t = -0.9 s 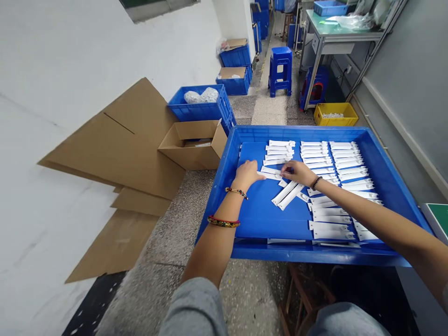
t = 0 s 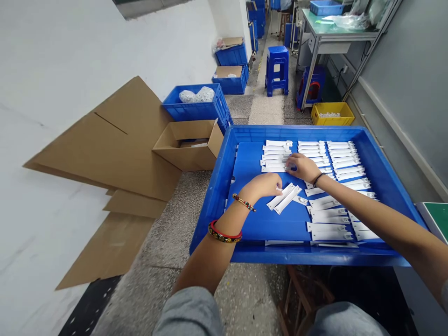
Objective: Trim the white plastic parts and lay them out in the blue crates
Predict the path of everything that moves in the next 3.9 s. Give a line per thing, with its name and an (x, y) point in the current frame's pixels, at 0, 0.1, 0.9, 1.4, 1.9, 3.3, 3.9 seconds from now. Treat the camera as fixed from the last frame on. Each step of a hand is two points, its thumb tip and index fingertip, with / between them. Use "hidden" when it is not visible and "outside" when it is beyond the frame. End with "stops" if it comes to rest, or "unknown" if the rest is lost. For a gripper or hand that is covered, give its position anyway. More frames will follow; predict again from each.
white plastic strip: (274, 169) (277, 169) (284, 169) stops
white plastic strip: (280, 196) (280, 196) (280, 196) (280, 197) (275, 179) (282, 180) (283, 176)
white plastic strip: (288, 200) (288, 200) (288, 200) (286, 201) (277, 183) (279, 189) (284, 182)
white plastic strip: (294, 197) (294, 197) (294, 197) (294, 197) (294, 197) (294, 197) (277, 203)
left hand: (279, 193)/(278, 193) (276, 183)/(273, 181) (283, 179)/(270, 159) (279, 191)/(279, 188) (255, 187)/(259, 188) (270, 183)/(272, 181) (274, 187)/(275, 179)
right hand: (287, 170)/(286, 167) (285, 167)/(285, 161) (279, 158)/(280, 144) (294, 193)/(289, 189) (290, 177)/(286, 175) (291, 183)/(290, 181) (288, 206)/(287, 202)

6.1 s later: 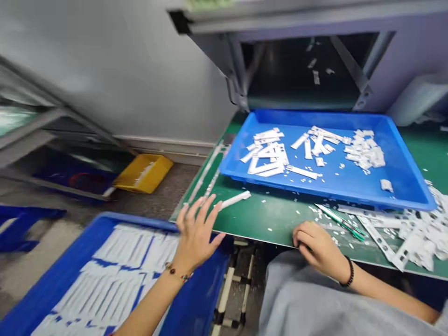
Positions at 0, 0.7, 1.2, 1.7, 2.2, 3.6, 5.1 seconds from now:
bunch of white slotted plastic strips: hidden hidden hidden hidden hidden (322, 146) (326, 135)
left hand: (224, 231)/(222, 201) (249, 223)/(253, 197) (280, 173)/(274, 149) (289, 159)/(284, 149) (312, 156)/(312, 147) (331, 147)/(323, 158) (320, 140)/(315, 144)
right hand: (303, 244)/(298, 253) (338, 235)/(334, 243) (375, 201)/(365, 195) (329, 161)/(319, 157) (327, 145)/(327, 136) (324, 136)/(320, 140) (334, 143)/(329, 139)

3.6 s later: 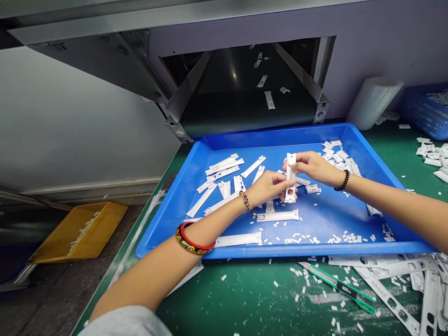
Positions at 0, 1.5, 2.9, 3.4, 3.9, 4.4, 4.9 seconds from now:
bunch of white slotted plastic strips: (290, 177) (293, 161) (289, 161) (290, 165) (290, 167) (320, 147) (300, 159)
white slotted plastic strip: hidden (293, 190) (293, 190) (293, 190) (293, 190) (293, 190) (285, 179)
left hand: (301, 179)/(295, 192) (285, 168)/(281, 173) (294, 169)/(286, 192) (301, 175)/(292, 200) (298, 179)/(295, 203) (291, 185)/(286, 187) (279, 188)/(277, 184)
right hand: (289, 164)/(286, 168) (304, 171)/(297, 164) (292, 153)/(297, 153) (284, 164)/(296, 164) (285, 164)/(299, 168) (306, 138)/(314, 139) (293, 166)/(303, 166)

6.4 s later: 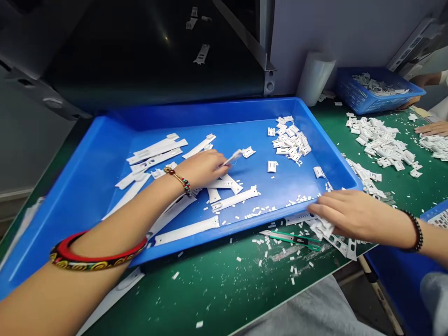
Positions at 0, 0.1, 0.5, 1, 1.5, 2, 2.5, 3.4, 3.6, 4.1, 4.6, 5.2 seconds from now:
bunch of white slotted plastic strips: (323, 224) (332, 235) (337, 226) (328, 226) (328, 226) (328, 226) (328, 226) (328, 226) (328, 226) hidden hidden hidden
white slotted plastic strip: (232, 158) (233, 153) (236, 161) (237, 158) (236, 155) (223, 156) (221, 142) (230, 151) (231, 158) (256, 161) (253, 163) (250, 157)
white plastic strip: (234, 199) (234, 199) (234, 199) (234, 199) (234, 199) (237, 188) (231, 165) (246, 212) (249, 204) stops
white plastic strip: hidden hidden hidden hidden hidden hidden hidden hidden hidden (227, 178) (224, 182) (246, 165)
left hand: (231, 166)/(225, 174) (230, 163)/(222, 171) (230, 167)/(224, 174) (227, 161)/(223, 168) (228, 158)/(228, 158) (218, 153)/(225, 161) (218, 144)/(213, 152) (236, 159)/(234, 157) (239, 164)/(237, 163) (208, 158)/(212, 158) (227, 167)/(224, 162) (216, 141)/(210, 144)
right hand: (328, 214)/(313, 217) (335, 223)/(319, 223) (335, 243)/(322, 210) (333, 238)/(316, 222) (308, 189)/(287, 183) (252, 186)/(255, 190) (241, 166)/(244, 170) (246, 201)/(253, 208) (240, 159)/(239, 166) (252, 148)/(249, 151) (245, 164)/(244, 162) (233, 167)/(248, 165)

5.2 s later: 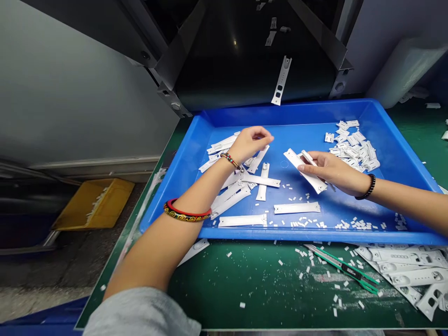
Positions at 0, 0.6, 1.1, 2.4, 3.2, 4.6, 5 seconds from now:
white slotted plastic strip: (314, 165) (304, 180) (310, 165) (317, 145) outside hidden hidden
white plastic strip: (305, 171) (298, 190) (297, 198) stops
white slotted plastic strip: (281, 80) (281, 80) (281, 80) (303, 159) hidden hidden hidden
white plastic strip: (263, 182) (276, 171) (274, 181) stops
left hand: (276, 141)/(271, 144) (275, 170)/(276, 169) (268, 154)/(266, 153) (301, 171)/(293, 179) (291, 146)/(271, 161) (250, 161)/(251, 150) (252, 155)/(250, 148)
right hand: (293, 172)/(304, 171) (295, 188)/(293, 188) (301, 170)/(299, 168) (307, 154)/(306, 146) outside (375, 196)/(360, 181) (301, 179)/(301, 182)

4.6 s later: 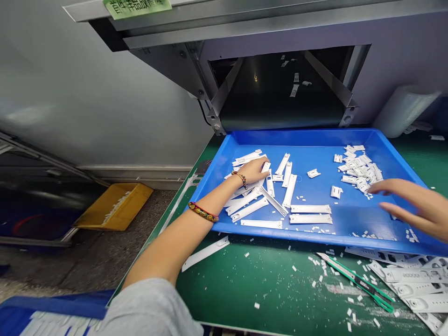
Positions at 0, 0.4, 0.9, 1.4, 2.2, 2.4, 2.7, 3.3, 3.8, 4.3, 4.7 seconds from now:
white plastic strip: (310, 209) (310, 209) (306, 205) (312, 184) (315, 181) (320, 187) (310, 193) (315, 181) (331, 165) (309, 194) (338, 162)
white plastic strip: (289, 190) (289, 190) (290, 179) (298, 176) (305, 184) (316, 186) (319, 195) (314, 178) (330, 162) (310, 194) (338, 164)
white plastic strip: (287, 175) (287, 175) (287, 175) (287, 175) (287, 175) (287, 175) (287, 175) (294, 171) (312, 183) (309, 192) (338, 160)
white plastic strip: (282, 165) (282, 165) (282, 165) (282, 165) (282, 165) (282, 165) (282, 165) (282, 165) (282, 165) (286, 163) (290, 172)
left hand: (269, 173)/(270, 164) (272, 167)/(270, 162) (293, 186)/(287, 182) (298, 183)/(292, 182) (303, 181)/(307, 178) (308, 185)/(312, 178) (293, 171)/(295, 168) (283, 180)/(286, 177) (304, 174)/(304, 179) (285, 175)/(289, 171) (283, 178)/(289, 173)
right hand: (382, 207)/(369, 194) (314, 190)/(314, 194) (313, 209)/(310, 208) (315, 189)/(307, 183) (313, 185)/(313, 182) (308, 193)/(307, 189) (306, 204)/(315, 208) (310, 191)/(313, 191) (314, 169)/(321, 174) (305, 203)/(305, 194) (341, 173)/(338, 158)

